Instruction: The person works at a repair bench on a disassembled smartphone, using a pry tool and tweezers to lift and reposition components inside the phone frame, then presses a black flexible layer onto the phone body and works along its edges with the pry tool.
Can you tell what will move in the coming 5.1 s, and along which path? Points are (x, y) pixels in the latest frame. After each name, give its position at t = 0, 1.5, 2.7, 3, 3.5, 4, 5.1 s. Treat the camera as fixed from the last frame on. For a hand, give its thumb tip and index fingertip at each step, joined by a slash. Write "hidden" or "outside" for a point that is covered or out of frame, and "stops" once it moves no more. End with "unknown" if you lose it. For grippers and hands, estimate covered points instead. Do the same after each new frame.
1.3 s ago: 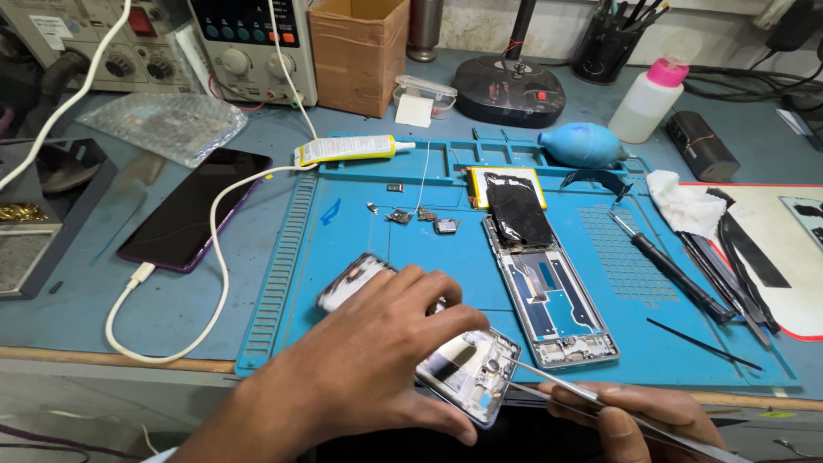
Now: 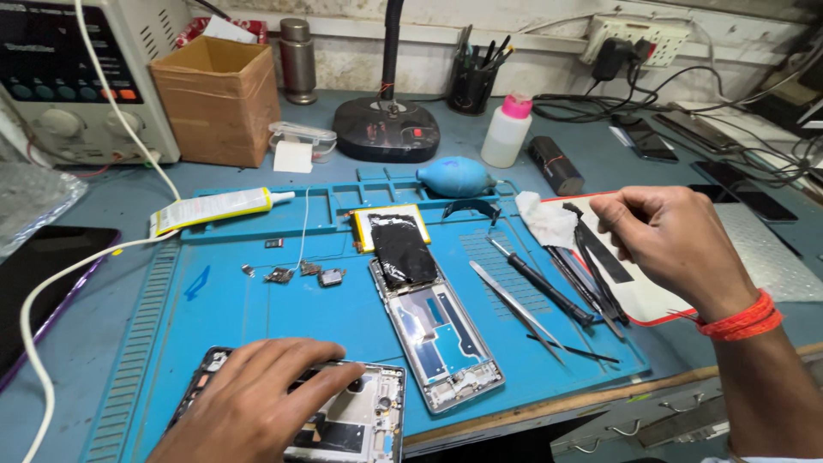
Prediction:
silver phone frame with display assembly: (302, 412) (316, 388) (306, 387) (309, 387) (315, 361) (319, 361) (311, 377)
black double-ended pry tool: hidden hidden (568, 84) (566, 92) (563, 92) (565, 97) (462, 227)
left hand: (317, 415)/(351, 363) (333, 391)/(359, 356) (342, 385)/(357, 358) (348, 392)/(359, 345) (360, 361)/(358, 317) (383, 395)/(358, 323) (372, 416)/(354, 309)
right hand: (599, 209)/(596, 216) (700, 285)/(689, 268) (537, 62)/(536, 70) (533, 71)/(533, 78) (533, 76)/(528, 90) (537, 79)/(532, 88) (460, 228)/(456, 231)

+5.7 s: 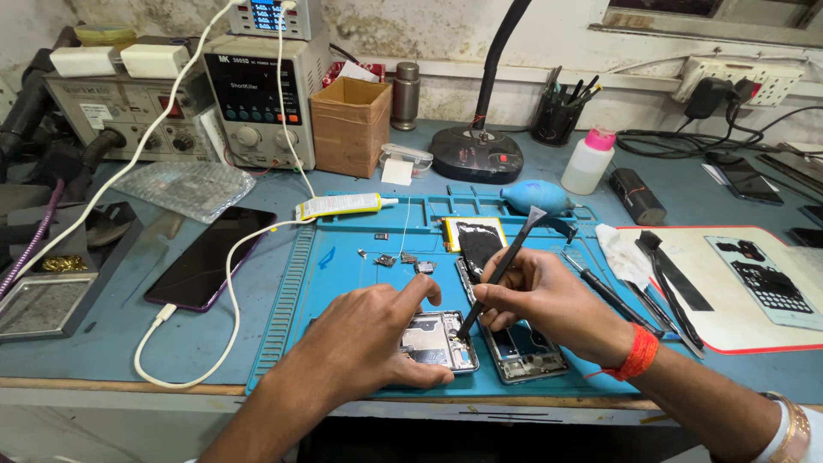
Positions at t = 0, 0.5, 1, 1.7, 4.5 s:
silver phone frame with display assembly: (396, 343) (396, 344) (394, 345) (389, 346) (432, 346)
black double-ended pry tool: (500, 273) (497, 270) (494, 269) (554, 249) (581, 312)
left hand: (445, 380)/(428, 301) (445, 384)/(427, 305) (446, 384)/(428, 309) (443, 384)/(421, 318) outside/(401, 205)
right hand: (480, 291)/(481, 291) (474, 291)/(477, 288) (472, 293)/(474, 290) (534, 265)/(525, 283) (693, 252)/(692, 211)

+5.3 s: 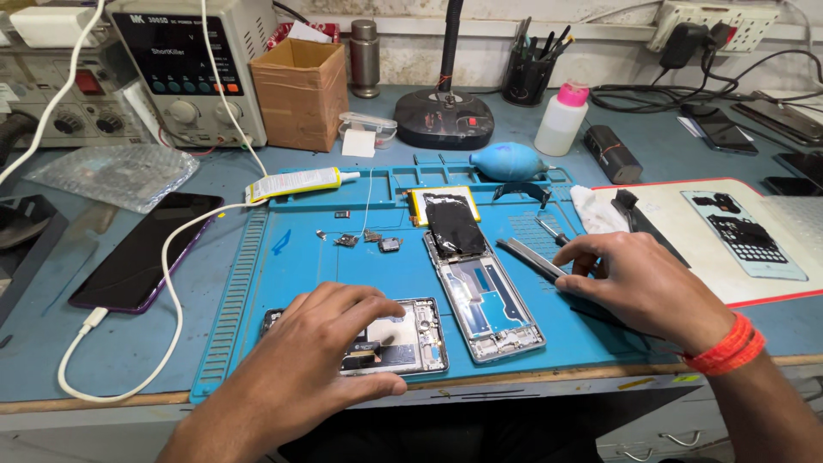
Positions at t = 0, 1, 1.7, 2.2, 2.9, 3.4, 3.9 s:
silver phone frame with display assembly: (356, 338) (382, 382) (370, 375) (375, 376) (376, 373) (375, 372) (360, 338)
metal tweezers: (547, 264) (522, 327) (504, 328) (496, 407) (490, 416) (486, 424) (600, 358)
left hand: (402, 393)/(396, 313) (405, 428)/(408, 332) (404, 410)/(417, 319) (410, 407)/(418, 320) (414, 403)/(422, 318) (406, 405)/(415, 316) (391, 379)/(406, 302)
right hand: (552, 281)/(557, 257) (501, 328)/(495, 315) (471, 320)/(464, 306) (459, 365)/(462, 348) (461, 366)/(465, 348) (461, 382)/(463, 356) (571, 330)/(565, 307)

